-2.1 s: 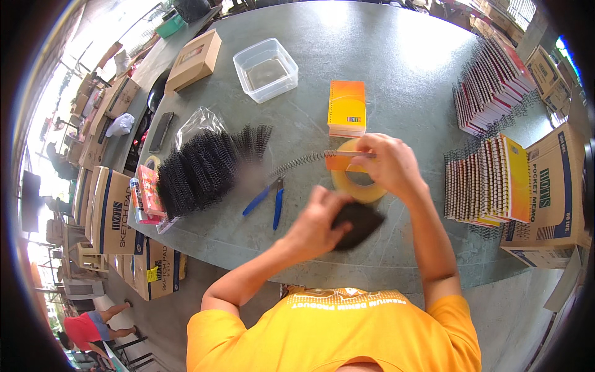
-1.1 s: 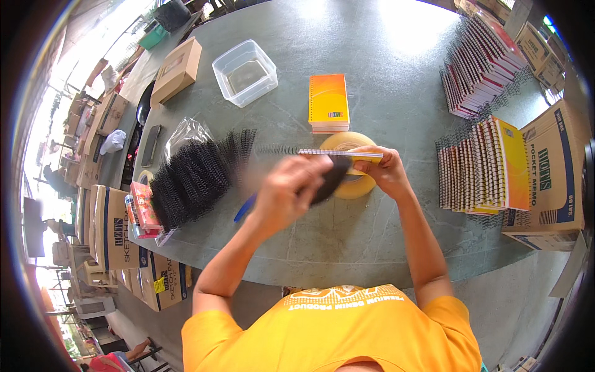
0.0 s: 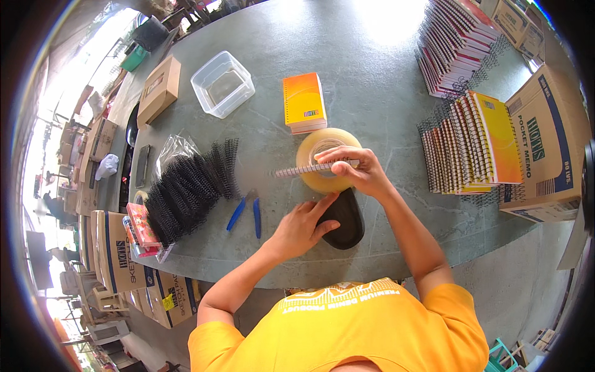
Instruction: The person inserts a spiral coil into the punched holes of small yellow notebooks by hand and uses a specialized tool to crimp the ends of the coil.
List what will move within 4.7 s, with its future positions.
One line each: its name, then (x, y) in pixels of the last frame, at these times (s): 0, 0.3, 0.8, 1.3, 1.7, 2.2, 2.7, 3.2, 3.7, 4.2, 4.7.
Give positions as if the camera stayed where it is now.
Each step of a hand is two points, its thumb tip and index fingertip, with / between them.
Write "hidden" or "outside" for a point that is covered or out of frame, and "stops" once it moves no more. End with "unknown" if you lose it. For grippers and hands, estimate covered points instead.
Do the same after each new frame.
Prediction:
small yellow-orange notebook: (318, 169) (318, 169) (318, 165) (319, 165) (318, 165) (534, 105) (496, 139) stops
black spiral coil: (311, 169) (317, 168) (316, 164) (316, 164) (311, 164) (530, 105) (480, 135) stops
small yellow-orange notebook: (303, 98) (303, 98) (303, 98) (303, 98) (303, 98) (303, 98) (303, 98) (303, 98) (334, 139) (338, 159) (338, 167)
left hand: (330, 224)/(332, 201) (312, 173)/(308, 152) (343, 167)/(342, 156) (348, 170)/(348, 158) (350, 172)/(352, 165) (333, 163)/(326, 144) (339, 187)/(338, 181) (299, 125)/(296, 113) (327, 165)/(331, 152) (323, 170)/(317, 155) (325, 173)/(323, 161)
right hand: (328, 171)/(321, 161) (336, 173)/(327, 161) (340, 171)/(335, 161) (341, 173)/(335, 162) (346, 175)/(337, 165) (538, 161)/(545, 121) (479, 182)/(491, 150) (484, 194)/(500, 170) (349, 171)/(347, 149) (349, 160)/(349, 141) (321, 172)/(318, 151)

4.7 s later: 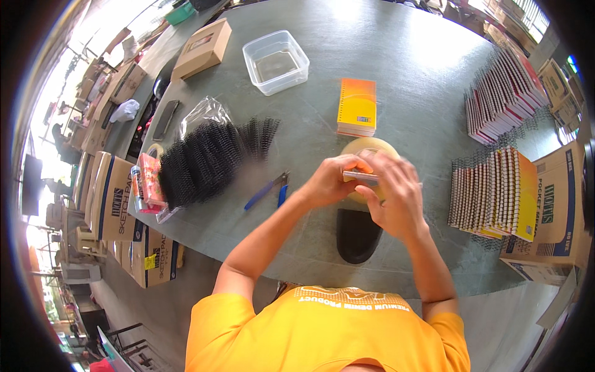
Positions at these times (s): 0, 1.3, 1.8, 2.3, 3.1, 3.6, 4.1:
black spiral coil: hidden (266, 136) (310, 174) (315, 167) (315, 169) (307, 171) (320, 172)
left hand: (362, 181)/(364, 168) (269, 128)/(267, 107) (343, 174)/(340, 163) (339, 169)/(338, 156) (336, 170)/(335, 158) (323, 172)/(326, 162) (353, 215)/(344, 195)
right hand: (365, 179)/(371, 159) (368, 165)/(367, 163) (365, 166)/(359, 156) (365, 168)/(358, 160) (363, 172)/(357, 164) (346, 166)/(351, 155) (352, 170)/(355, 159)

